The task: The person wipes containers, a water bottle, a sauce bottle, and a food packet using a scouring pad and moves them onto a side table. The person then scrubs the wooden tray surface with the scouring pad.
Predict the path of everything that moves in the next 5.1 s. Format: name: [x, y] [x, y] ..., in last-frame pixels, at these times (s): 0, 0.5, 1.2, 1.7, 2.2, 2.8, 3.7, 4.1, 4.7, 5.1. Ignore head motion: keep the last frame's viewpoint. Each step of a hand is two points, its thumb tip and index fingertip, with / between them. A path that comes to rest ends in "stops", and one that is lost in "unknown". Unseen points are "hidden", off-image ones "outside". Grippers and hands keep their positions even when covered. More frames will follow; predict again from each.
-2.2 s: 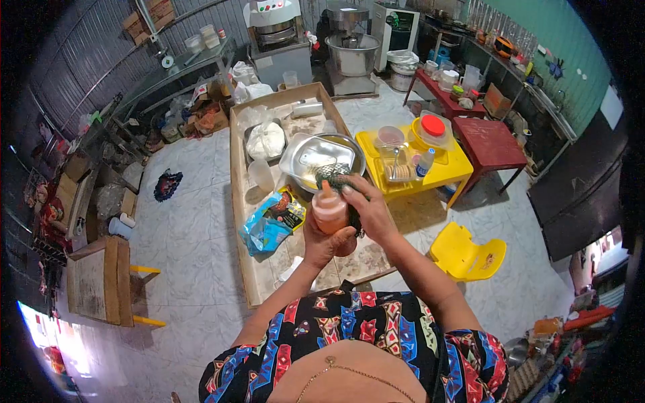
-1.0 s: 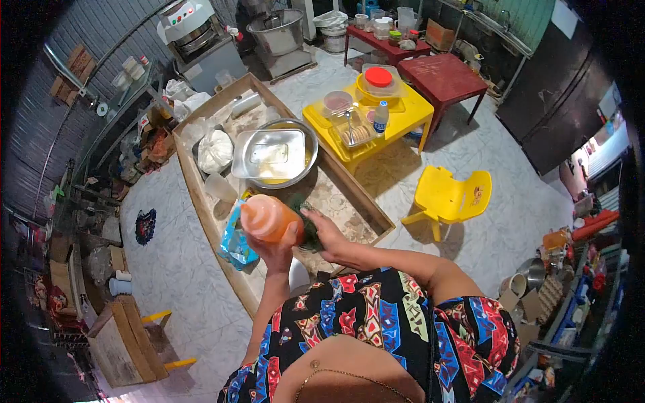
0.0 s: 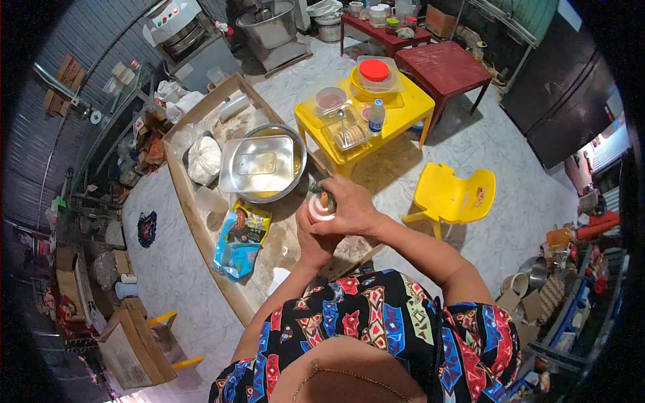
orange sauce squeeze bottle: [322, 210] [393, 144] [401, 104] [398, 109] stops
dark green scouring pad: [317, 187] [405, 109] [409, 80] [403, 90] [440, 149] [394, 247] [263, 334] [288, 322] [371, 252] [366, 247]
left hand: [346, 227]/[309, 201] [339, 220]/[327, 205] [271, 275]/[261, 272] [280, 325]/[272, 326] [293, 354]/[286, 356] [245, 333]/[248, 331] [244, 333]/[248, 332] [246, 332]/[249, 332] [241, 323]/[243, 320] [238, 321]/[239, 317]
right hand: [315, 227]/[324, 185] [392, 123]/[406, 112] [399, 86]/[409, 81] [394, 96]/[404, 88] [437, 142]/[439, 142] [392, 244]/[399, 236] [273, 342]/[271, 340] [298, 326]/[288, 321] [379, 251]/[383, 243] [371, 250]/[370, 243]

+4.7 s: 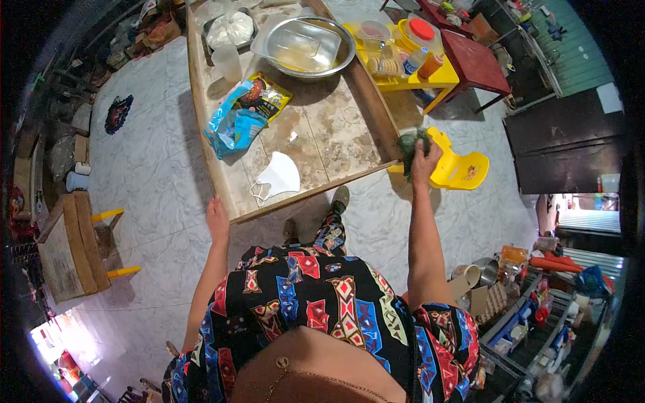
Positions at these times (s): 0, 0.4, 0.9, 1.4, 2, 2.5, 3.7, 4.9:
dark green scouring pad: [411, 147] [399, 145] [369, 69] [362, 52] [392, 125] [369, 171] [184, 175] hidden
left hand: [218, 201]/[220, 200] [216, 197]/[217, 195] [220, 187]/[223, 188] [221, 183]/[224, 187] [214, 198]/[217, 197] [206, 204]/[210, 205] [203, 294]/[215, 287] [331, 196]/[320, 183]
right hand: [420, 148]/[426, 142] [404, 150]/[405, 143] [374, 73]/[373, 69] [362, 56]/[363, 54] [395, 134]/[395, 127] [377, 185]/[376, 168] [195, 175]/[190, 173] [258, 219]/[249, 215]

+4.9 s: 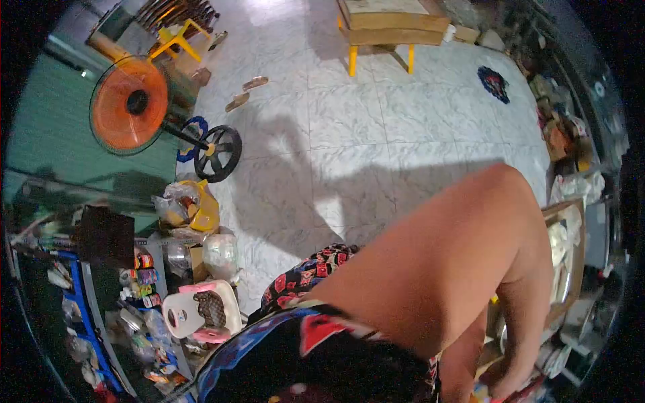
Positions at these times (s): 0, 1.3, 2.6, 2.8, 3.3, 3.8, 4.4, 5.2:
dark green scouring pad: hidden [503, 195] [531, 202] [539, 194] [567, 182] [584, 172] [586, 184] [570, 194]
left hand: [484, 355]/[491, 349] [370, 105]/[371, 104] [485, 130]/[481, 131] [490, 124]/[486, 126] [508, 105]/[504, 108] [523, 104]/[520, 106] [535, 104]/[533, 105] [538, 127]/[536, 130]
right hand: [448, 275]/[453, 267] [495, 206]/[508, 201] [528, 207]/[530, 207] [538, 200]/[538, 201] [565, 186]/[568, 186] [583, 176]/[584, 176] [590, 174]/[590, 174] [576, 184]/[579, 188]

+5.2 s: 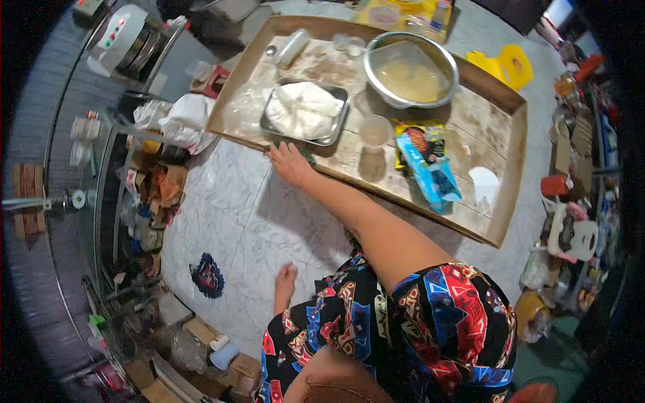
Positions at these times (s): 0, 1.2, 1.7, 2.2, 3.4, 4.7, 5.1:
dark green scouring pad: [304, 158] [508, 240] [517, 220] [529, 157] [520, 197] [479, 260] [478, 269]
small clear plastic bag: hidden hidden hidden hidden hidden [471, 237] [470, 253]
left hand: [293, 271]/[292, 265] [376, 159]/[350, 157] [374, 164]/[352, 162] [374, 163]/[353, 161] [448, 188]/[446, 186] [469, 239]/[466, 225] [470, 251]/[467, 247]
right hand: [277, 162]/[272, 151] [513, 252]/[512, 235] [514, 231]/[526, 211] [529, 163]/[537, 147] [515, 207]/[516, 198] [478, 241]/[475, 237] [475, 251]/[473, 249]

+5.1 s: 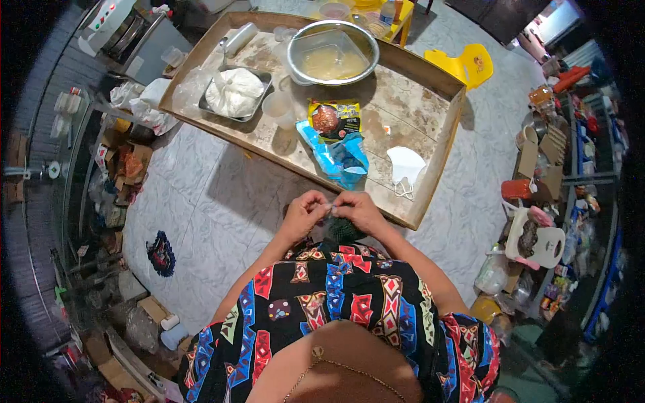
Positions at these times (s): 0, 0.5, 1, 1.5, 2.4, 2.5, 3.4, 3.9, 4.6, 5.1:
dark green scouring pad: [344, 230] [336, 238] [329, 245] [328, 241] [327, 238] [328, 235] [372, 200] [368, 196] [347, 222] [373, 191]
small clear plastic bag: [330, 210] [329, 222] [328, 232] [328, 228] [328, 218] [328, 216] [329, 208] [325, 208] [330, 207] [330, 213]
left hand: [326, 206]/[326, 202] [326, 223]/[321, 224] [325, 230]/[323, 238] [324, 226]/[326, 232] [327, 218]/[329, 220] [326, 217]/[328, 217] [326, 202]/[328, 206] [323, 199]/[324, 206] [328, 201]/[326, 201] [327, 205]/[326, 199]
right hand: [337, 207]/[338, 207] [331, 224]/[336, 220] [332, 233]/[333, 228] [331, 232]/[333, 224] [334, 219]/[336, 216] [334, 218]/[335, 214] [332, 209]/[337, 204] [330, 211]/[333, 204] [336, 204]/[338, 203] [338, 209]/[338, 201]

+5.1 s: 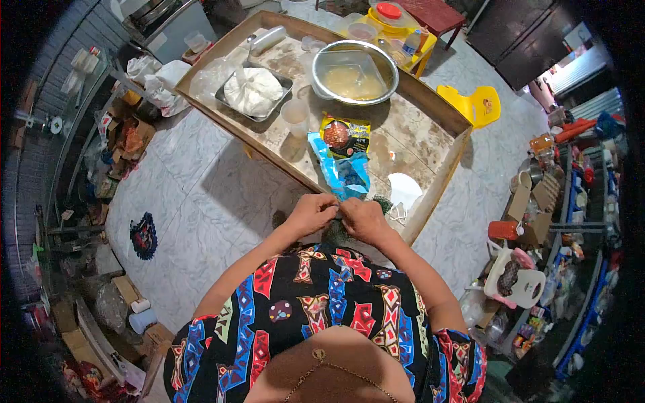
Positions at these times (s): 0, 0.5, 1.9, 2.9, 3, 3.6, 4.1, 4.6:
dark green scouring pad: [381, 206] [380, 198] [357, 201] [361, 201] [360, 201] [366, 212] [363, 212] [363, 219]
small clear plastic bag: [337, 220] [340, 203] [351, 191] [357, 186] [355, 185] [357, 192] [356, 194] [348, 209]
left hand: [336, 211]/[335, 206] [339, 201]/[333, 200] [343, 189]/[343, 191] [355, 185]/[355, 184] [353, 182]/[354, 182] [357, 189]/[354, 182] stops
right hand: [345, 217]/[346, 210] [346, 208]/[346, 200] [368, 182]/[366, 181] [366, 184]/[365, 181] [365, 184]/[363, 181] [364, 187]/[365, 189] [365, 188]/[365, 190] [361, 196]/[359, 195]

